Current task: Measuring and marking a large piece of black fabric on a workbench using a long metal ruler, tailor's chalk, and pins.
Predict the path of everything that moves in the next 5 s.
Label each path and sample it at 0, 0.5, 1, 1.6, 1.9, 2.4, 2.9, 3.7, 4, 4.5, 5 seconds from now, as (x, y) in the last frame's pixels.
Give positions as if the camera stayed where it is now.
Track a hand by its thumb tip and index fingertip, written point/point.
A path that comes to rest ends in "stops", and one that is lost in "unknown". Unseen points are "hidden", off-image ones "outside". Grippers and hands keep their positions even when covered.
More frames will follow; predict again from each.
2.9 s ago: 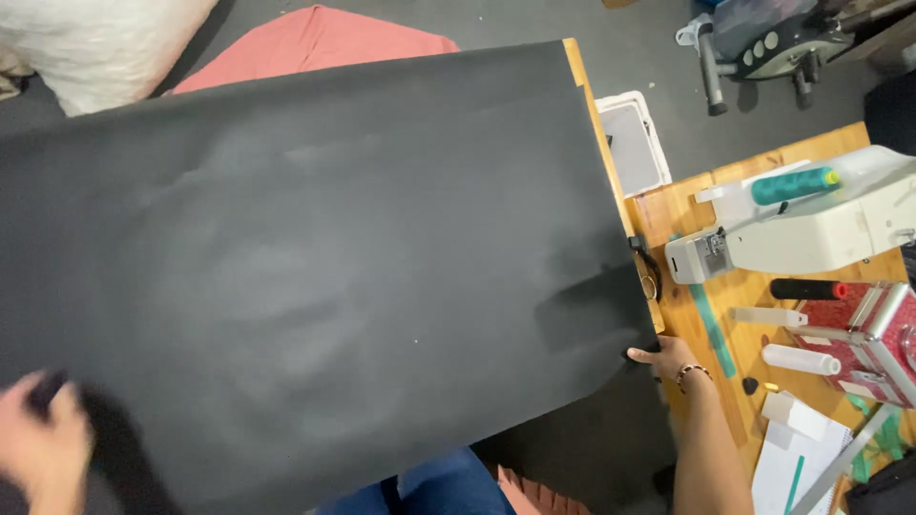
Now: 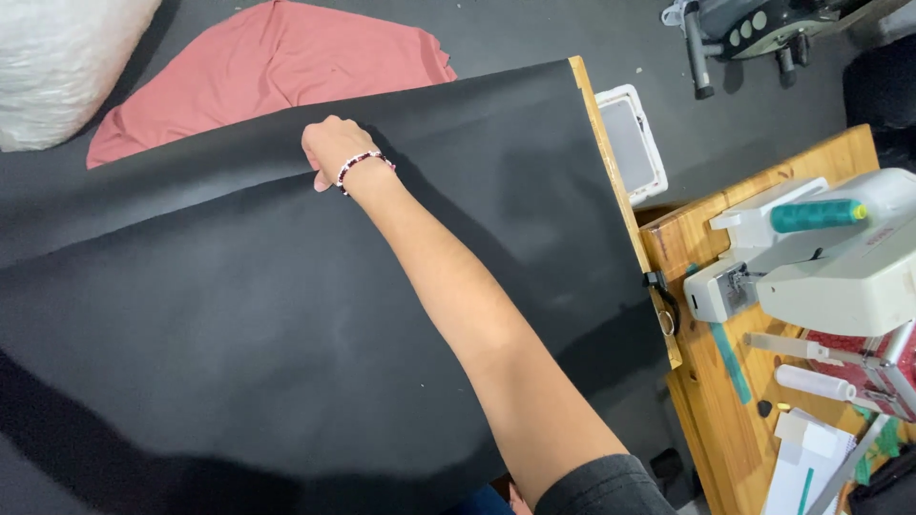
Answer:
large black fabric: (322, 308) (323, 302) (330, 304) (342, 308) (355, 287) (369, 263) (369, 257) (384, 274) stops
right hand: (322, 188)/(322, 174) (317, 168)/(316, 155) (337, 160)/(316, 151) (317, 148)/(308, 153) (389, 180)/(397, 157) (518, 129)/(552, 93) (515, 108)/(549, 74) (608, 178)/(601, 171) (677, 315)/(669, 305) (658, 348)/(652, 321) (660, 342)/(655, 345)

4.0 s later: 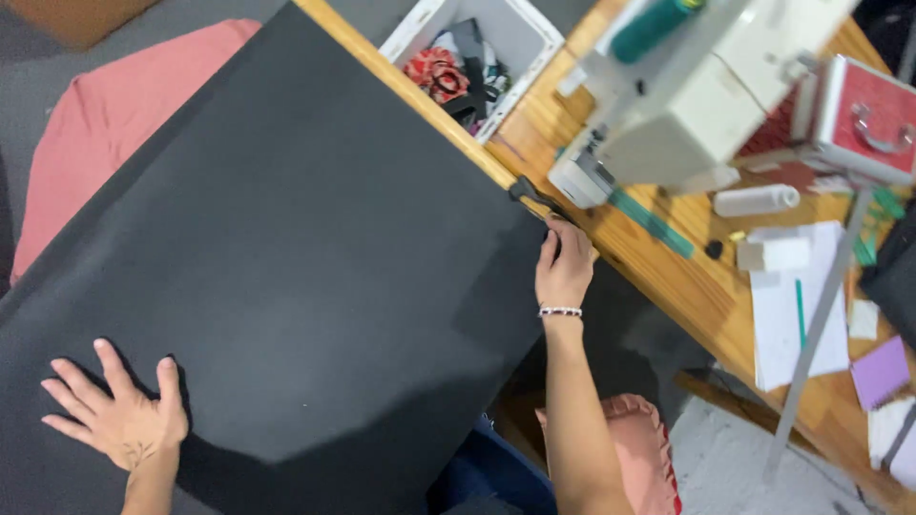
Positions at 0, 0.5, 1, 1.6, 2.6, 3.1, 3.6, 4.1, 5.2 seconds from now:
metal scissors: (562, 230) (566, 231) (575, 241) (588, 268) (674, 273) (690, 249) (697, 250) stops
translucent pin case body: (716, 177) (716, 177) (716, 177) (716, 177) (716, 177) (716, 177) (716, 177) (534, 259) (220, 358)
translucent pin case lid with tab: (686, 183) (686, 183) (686, 183) (686, 183) (686, 183) (686, 183) (686, 183) (501, 254) (313, 306)
right hand: (554, 232)/(547, 222) (578, 257)/(562, 232) (577, 250)/(574, 255) (601, 302)/(594, 289) (664, 295)/(674, 288) (687, 272)/(693, 267) (676, 201)/(740, 186) (503, 260)/(528, 256) (289, 332)/(282, 291)

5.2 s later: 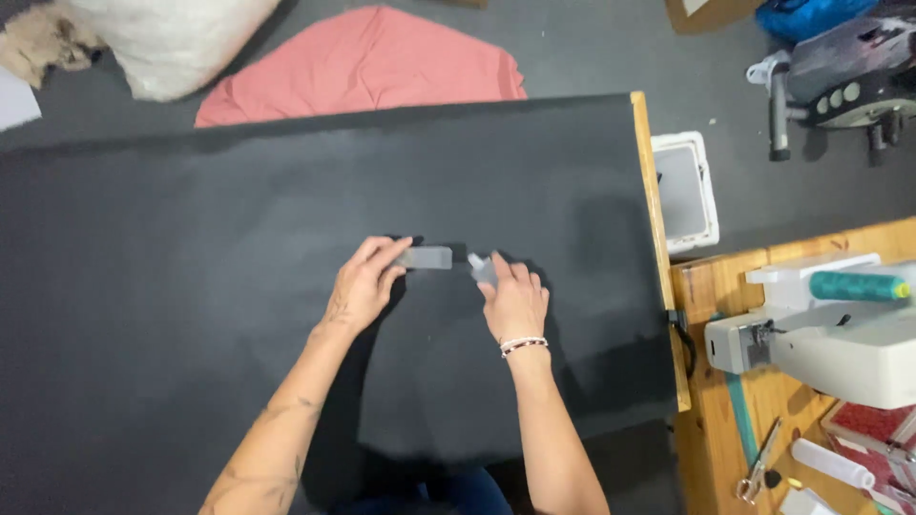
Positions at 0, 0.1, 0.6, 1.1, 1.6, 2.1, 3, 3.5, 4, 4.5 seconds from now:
large black fabric: (315, 300) (315, 300) (315, 300) (315, 300) (315, 300) (315, 300) (315, 300) (315, 300) (315, 300) (445, 244)
translucent pin case body: (422, 257) (428, 253) (406, 262) (414, 266) (404, 305) stops
translucent pin case lid with tab: (485, 272) (492, 256) (512, 255) stops
bunch of sewing pins: hidden hidden hidden (431, 260) (451, 290) stops
sewing pin: hidden hidden hidden hidden hidden (525, 275) (606, 123) (597, 118) (601, 118) (590, 122)
left hand: (401, 266)/(408, 243) (401, 263)/(411, 242) (377, 270)/(413, 251) (400, 280)/(403, 255) (399, 312)/(399, 281) (444, 203)/(437, 168) (586, 160)/(586, 139) (595, 148)/(595, 126) (593, 153)/(594, 126) (594, 162)/(597, 129)
right hand: (481, 278)/(497, 249) (488, 272)/(500, 245) (436, 263)/(436, 245) (453, 260)/(445, 258) (473, 288)/(476, 278) (532, 274)/(527, 274) (604, 127)/(604, 128) (598, 118)/(595, 117) (604, 117)/(603, 118) (591, 121)/(590, 118)

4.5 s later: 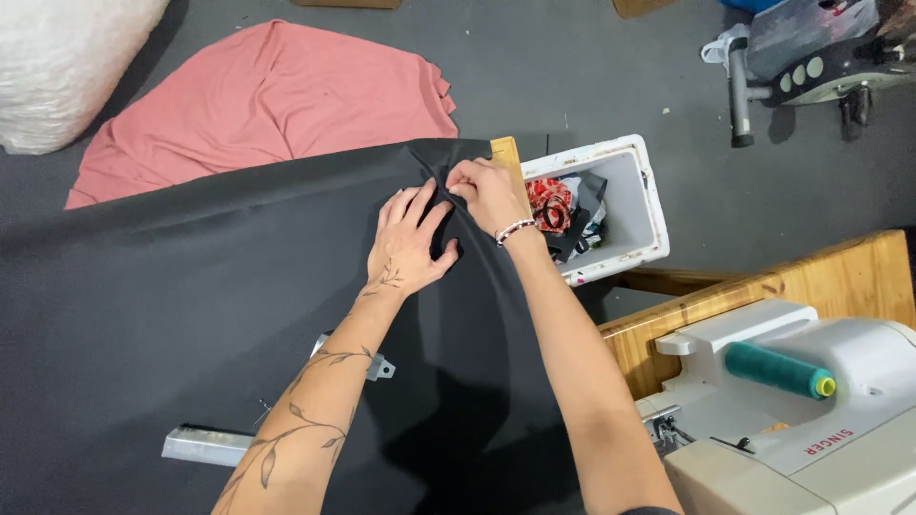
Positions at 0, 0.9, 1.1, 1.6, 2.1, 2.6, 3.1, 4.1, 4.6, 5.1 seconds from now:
large black fabric: (250, 379) (235, 399) (235, 399) (235, 399) (235, 399) (235, 399) (235, 399) (235, 399) (223, 412) (215, 412)
sewing pin: hidden hidden hidden hidden hidden hidden (317, 354) (236, 242) (197, 263) (189, 260)
left hand: (452, 242)/(450, 204) (410, 253)/(417, 229) (298, 282)/(298, 262) (218, 300)/(209, 273) (215, 310)/(192, 276) (213, 309)/(185, 278) (213, 314)/(169, 276) (217, 319)/(169, 271) (234, 322)/(182, 267) (229, 318)/(191, 268)
right hand: (453, 187)/(450, 184) (469, 216)/(459, 187) (468, 215)/(459, 185) (315, 370)/(308, 362) (310, 393)/(326, 387) (318, 390)/(316, 373) (308, 357)/(322, 346) (234, 245)/(232, 243) (199, 264)/(189, 241) (273, 382)/(271, 369)

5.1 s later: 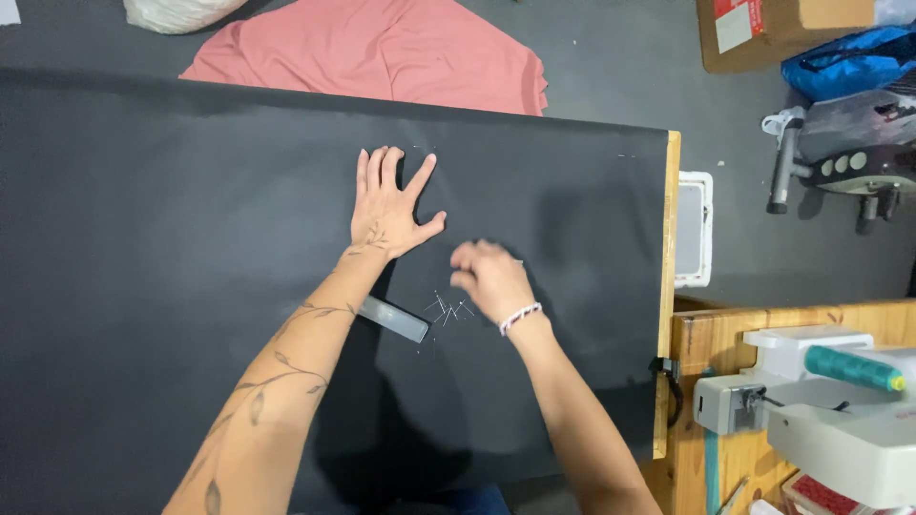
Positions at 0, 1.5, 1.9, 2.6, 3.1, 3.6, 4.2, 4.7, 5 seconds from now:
large black fabric: (308, 300) (308, 300) (308, 300) (279, 321) (297, 294) stops
translucent pin case body: (395, 319) (395, 319) (395, 319) (395, 319) (395, 319) (395, 319) (411, 319) (347, 360) (343, 372)
sewing pin: hidden (172, 131) (175, 133) (138, 135) (136, 123) stops
left hand: (440, 211)/(432, 158) (151, 184)/(107, 148) (155, 178)/(101, 138) (160, 185)/(98, 138) (171, 180)/(107, 125) (331, 304)/(318, 259) (411, 336)/(407, 312) (362, 380)/(346, 356) (356, 392)/(339, 365)
right hand: (457, 275)/(458, 264) (160, 132)/(161, 132) (172, 138)/(169, 138) (130, 131)/(142, 114) (309, 247)/(307, 232) (522, 304)/(532, 292) (479, 317)/(491, 310) (431, 322)/(443, 302) (459, 333)/(463, 321)

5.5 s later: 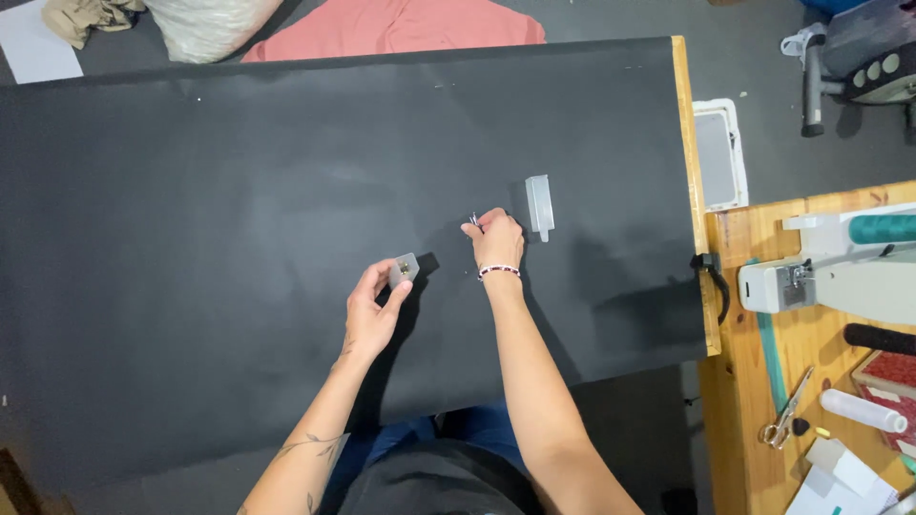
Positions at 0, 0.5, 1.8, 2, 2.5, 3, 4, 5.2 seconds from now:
translucent pin case body: (401, 270) (416, 263) (433, 255) (436, 258) (440, 256) (436, 248) (397, 237) (456, 253)
translucent pin case lid with tab: (540, 206) (540, 206) (540, 206) (540, 206) (540, 206) (541, 202) (433, 234) (480, 257)
bunch of sewing pins: (474, 222) (469, 224) (480, 250) (479, 245) (467, 252) hidden hidden hidden
left hand: (411, 281)/(399, 262) (425, 276)/(415, 256) (437, 269)/(431, 245) (438, 269)/(433, 246) (440, 268)/(437, 245) (438, 260)/(433, 237) (398, 256)/(395, 232) (544, 344)/(551, 308)
right hand: (467, 228)/(483, 224) (472, 231)/(475, 223) (477, 273)/(484, 277) (480, 254)/(488, 255) (472, 254)/(472, 254) (524, 218)/(555, 195) (443, 247)/(436, 221) (622, 368)/(621, 352)

